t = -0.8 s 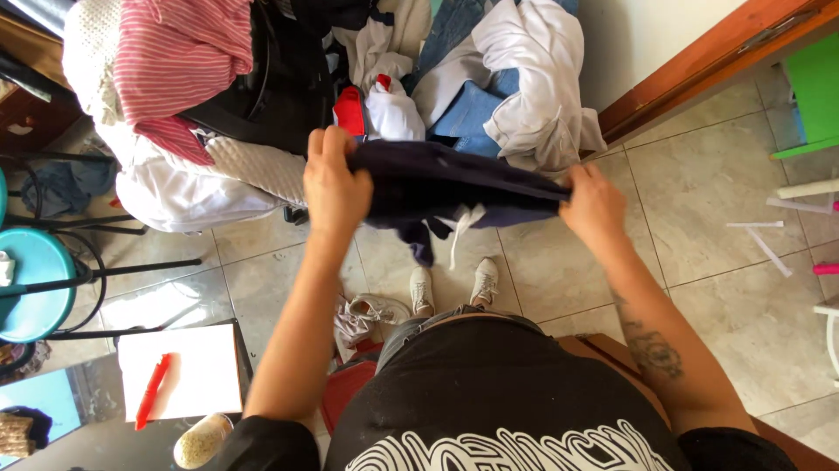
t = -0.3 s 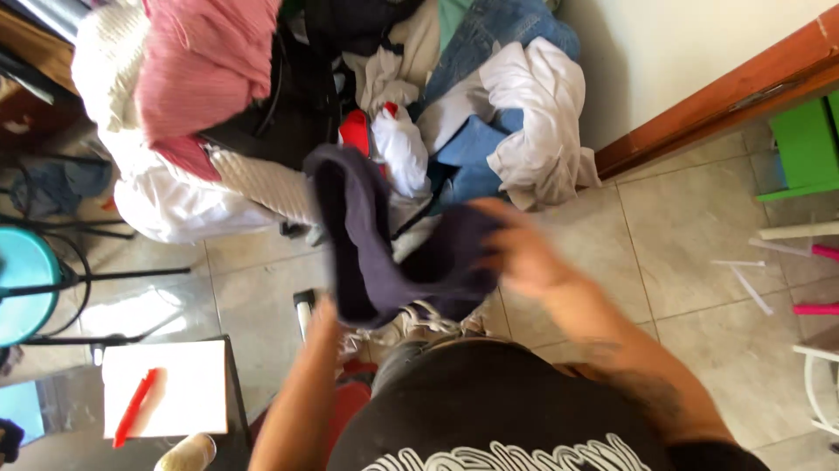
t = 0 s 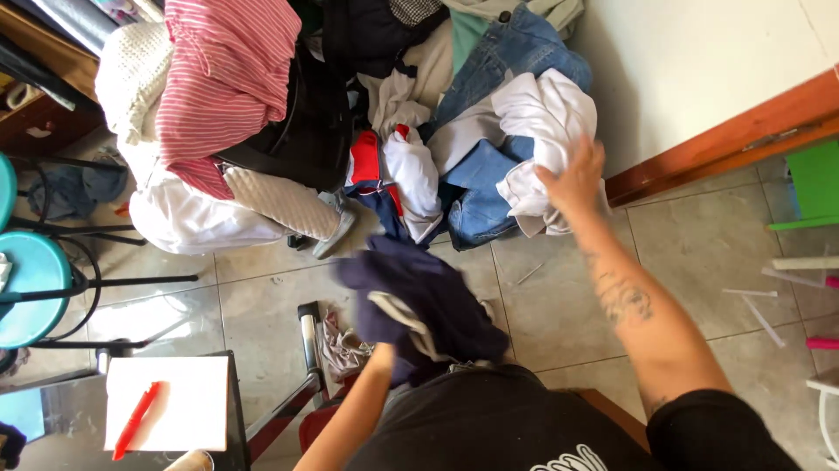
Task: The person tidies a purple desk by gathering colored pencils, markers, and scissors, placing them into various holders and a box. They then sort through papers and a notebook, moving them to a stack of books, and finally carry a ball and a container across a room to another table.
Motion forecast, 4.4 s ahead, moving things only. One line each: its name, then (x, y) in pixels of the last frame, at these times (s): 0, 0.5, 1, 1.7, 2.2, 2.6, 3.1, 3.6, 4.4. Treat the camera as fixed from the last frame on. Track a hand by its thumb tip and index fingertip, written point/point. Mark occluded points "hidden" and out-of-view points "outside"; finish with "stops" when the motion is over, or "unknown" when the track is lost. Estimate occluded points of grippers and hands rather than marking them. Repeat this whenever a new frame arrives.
navy drawstring pants: (419, 304) (398, 269) (368, 307) hidden hidden hidden hidden hidden hidden
off-white shirt: (548, 147) (481, 267) (433, 304) hidden hidden hidden hidden hidden hidden
white, red and navy jacket: (400, 181) (400, 181) (400, 181) (395, 180) (339, 213) (296, 190) (212, 274) outside outside
white sheet of paper: (168, 403) (168, 403) (168, 403) (168, 403) (168, 403) (168, 403) (168, 403) (160, 404) (146, 406)
left hand: (383, 330)/(382, 300) (418, 287)/(434, 284) (406, 313)/(409, 299) (402, 182)/(377, 176) (345, 234)/(345, 223) (319, 216)/(311, 200) (249, 306)/(224, 295) outside (160, 461)/outside
right hand: (539, 167)/(585, 133) (452, 329)/(441, 309) (436, 356)/(414, 290) unknown

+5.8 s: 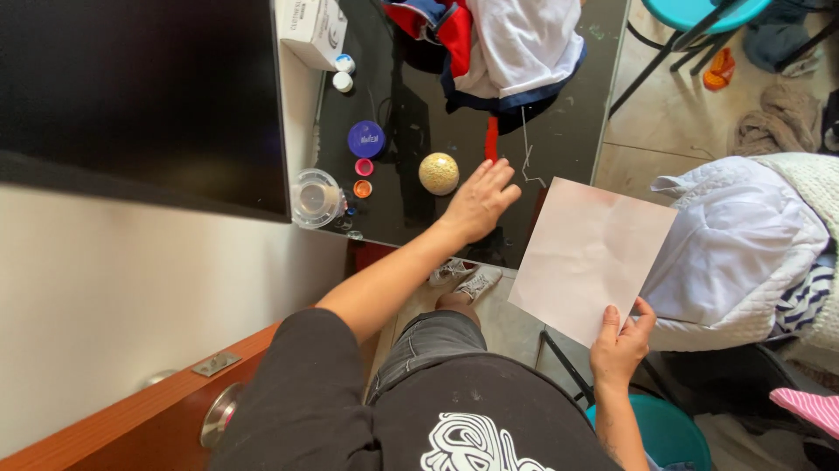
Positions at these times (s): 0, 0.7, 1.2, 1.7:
white sheet of paper: (593, 262) (580, 243) (569, 219) (538, 199)
small orange pot: (363, 188) hidden hidden (383, 165)
left hand: (501, 199)/(510, 192) (374, 191)/(360, 151) (384, 155)/(365, 138) (388, 164)/(377, 154)
right hand: (612, 307)/(634, 300) (603, 284)/(623, 275) (604, 252)/(622, 240) (519, 158)/(527, 130)

